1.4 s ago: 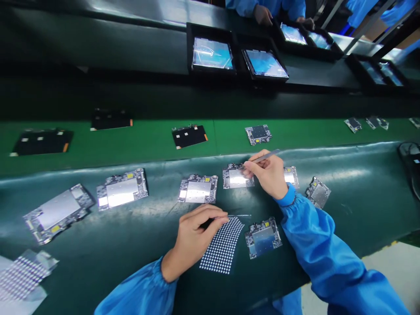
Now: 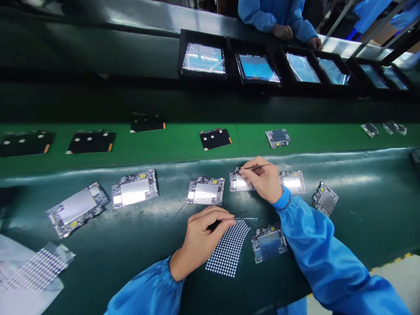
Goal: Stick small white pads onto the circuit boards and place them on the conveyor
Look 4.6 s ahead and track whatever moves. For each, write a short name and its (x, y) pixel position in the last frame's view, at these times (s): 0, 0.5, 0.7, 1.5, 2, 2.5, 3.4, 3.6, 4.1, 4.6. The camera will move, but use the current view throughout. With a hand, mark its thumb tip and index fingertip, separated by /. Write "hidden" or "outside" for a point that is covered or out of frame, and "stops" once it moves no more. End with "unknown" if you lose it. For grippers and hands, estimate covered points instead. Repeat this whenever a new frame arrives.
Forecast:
metal tweezers: (255, 168) (259, 183) (255, 205) (258, 202) (260, 199) (258, 208) (276, 178) (275, 178) (275, 180) (277, 182)
circuit board with silver shield: (243, 179) (243, 179) (245, 177) (284, 140) stops
circuit board with silver shield: (215, 138) (215, 138) (215, 138) (240, 159) (242, 180) stops
right hand: (241, 171)/(243, 172) (259, 186)/(245, 182) (261, 195)/(244, 182) (249, 149)/(243, 153) (272, 183)/(254, 198) (249, 215)/(249, 211) (264, 179)/(266, 178) (264, 179)/(267, 179) (262, 181)/(264, 181) (265, 183)/(266, 184)

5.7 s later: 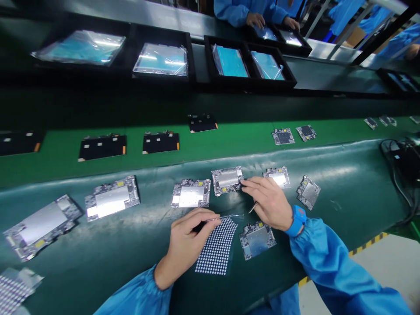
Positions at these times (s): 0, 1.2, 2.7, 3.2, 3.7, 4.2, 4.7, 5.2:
metal tweezers: (253, 207) (224, 129) (243, 206) (242, 206) (267, 172) (264, 171) (263, 176) (276, 173)
circuit board with silver shield: (228, 180) hidden (297, 130) stops
circuit board with silver shield: (203, 123) (215, 122) (233, 175) stops
right hand: (254, 201)/(240, 192) (223, 131)/(217, 121) (230, 214)/(228, 217) (228, 213)/(227, 220) (258, 175)/(259, 173) (252, 174)/(256, 173) (253, 179)/(253, 178) (259, 179)/(252, 179)

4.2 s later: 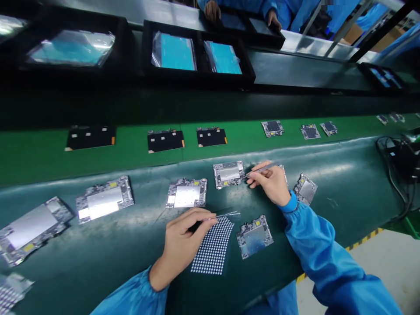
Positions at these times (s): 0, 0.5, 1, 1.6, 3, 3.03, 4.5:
metal tweezers: (261, 170) (259, 175) (273, 172) (244, 144) (236, 202) (236, 202) (258, 172)
circuit board with silver shield: (229, 174) (229, 174) (229, 174) (253, 133) (302, 126) stops
right hand: (249, 173)/(253, 172) (249, 177)/(250, 177) (255, 178)/(249, 177) (253, 141)/(245, 135) (224, 206)/(225, 219) (224, 206)/(224, 219) (244, 178)/(249, 176)

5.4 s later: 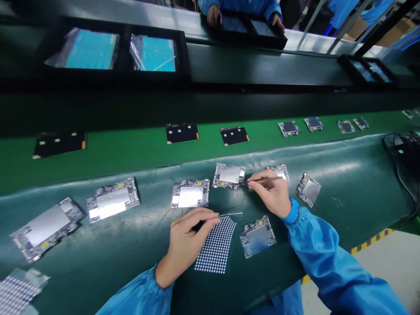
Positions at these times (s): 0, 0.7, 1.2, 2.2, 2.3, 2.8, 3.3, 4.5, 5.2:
metal tweezers: (261, 180) (268, 155) (246, 129) hidden hidden hidden (251, 197) (262, 173) (258, 172)
sheet of small white pads: (216, 244) (215, 243) (214, 245) (227, 235) (230, 237) (218, 242) stops
circuit board with silver shield: (229, 176) (262, 144) (318, 131) stops
circuit board with silver shield: (234, 136) (234, 136) (240, 125) (231, 177) stops
left hand: (217, 216)/(220, 220) (216, 215)/(219, 218) (217, 216)/(220, 218) (238, 219)/(231, 203) (237, 221)/(233, 207) (221, 218)/(222, 220) stops
right hand: (253, 182)/(251, 183) (265, 155)/(266, 138) (246, 131)/(243, 130) unknown

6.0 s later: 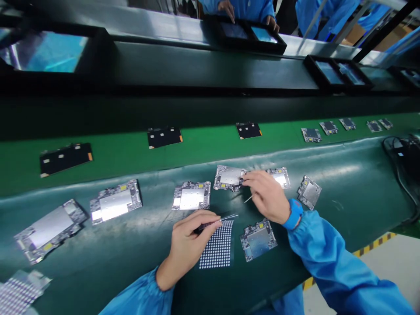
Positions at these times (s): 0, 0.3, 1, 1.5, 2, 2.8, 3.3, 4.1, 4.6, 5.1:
metal tweezers: (250, 198) (261, 179) (284, 140) (265, 200) (245, 205) (263, 177) (252, 167) (241, 168) (240, 177) (240, 206)
circuit board with silver shield: (230, 178) (217, 151) (266, 136) stops
circuit board with silver shield: (249, 129) (249, 129) (252, 147) (232, 186) stops
right hand: (252, 193)/(240, 189) (237, 161)/(227, 154) (271, 145)/(267, 152) (263, 188)/(251, 204) (232, 216)/(235, 213) (249, 182)/(251, 183) (238, 171)/(243, 171) (227, 173)/(232, 173) (226, 180)/(228, 182) (246, 196)/(231, 188)

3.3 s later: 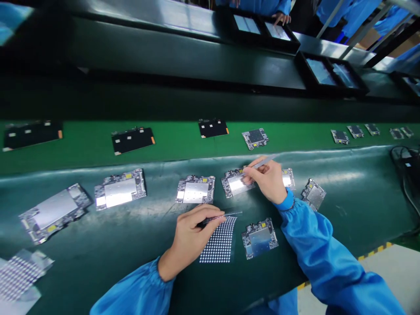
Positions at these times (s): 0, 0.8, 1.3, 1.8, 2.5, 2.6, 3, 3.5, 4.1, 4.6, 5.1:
metal tweezers: (258, 165) (247, 165) (246, 174) (243, 203) (235, 133) (233, 131) (258, 133) (270, 196) (250, 205) (248, 202) (251, 199)
circuit board with silver shield: (237, 182) (237, 182) (237, 182) (237, 183) (249, 146) stops
circuit board with silver shield: (213, 128) (213, 128) (213, 128) (213, 128) (235, 123) (238, 120) (233, 146) (231, 167) stops
right hand: (244, 168)/(249, 169) (233, 169)/(238, 169) (232, 176)/(233, 178) (250, 194)/(235, 184) (232, 132)/(239, 123) (233, 127)/(240, 124) (252, 136)/(250, 145) (257, 188)/(249, 208) (231, 216)/(235, 211) (231, 210)/(234, 211) (230, 212)/(237, 218)

